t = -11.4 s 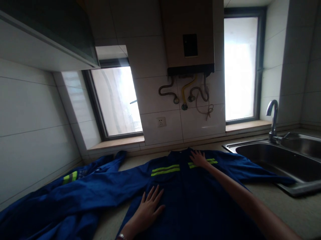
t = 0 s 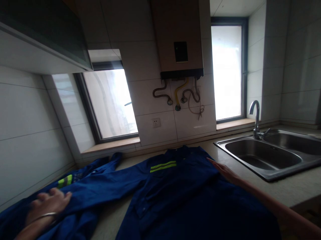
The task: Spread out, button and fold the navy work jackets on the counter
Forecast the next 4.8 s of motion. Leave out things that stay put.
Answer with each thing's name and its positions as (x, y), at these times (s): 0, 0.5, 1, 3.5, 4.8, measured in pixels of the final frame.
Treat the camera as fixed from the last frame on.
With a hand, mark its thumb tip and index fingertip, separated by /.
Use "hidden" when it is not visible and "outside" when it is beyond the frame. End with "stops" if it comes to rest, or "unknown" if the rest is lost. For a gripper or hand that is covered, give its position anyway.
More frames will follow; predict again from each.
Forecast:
right hand: (214, 164)/(208, 159) (255, 180)/(242, 174) (240, 183)/(229, 175) (246, 189)/(236, 190) (215, 173)/(214, 169)

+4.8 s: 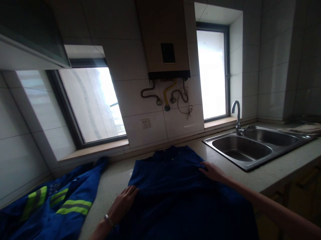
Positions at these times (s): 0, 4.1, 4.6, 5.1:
navy work jacket with yellow reflective stripes: (173, 191) (181, 220) (180, 215) (175, 216)
right hand: (202, 169)/(201, 165) (309, 203)/(285, 172) (310, 193)/(305, 188) (233, 163)/(227, 160)

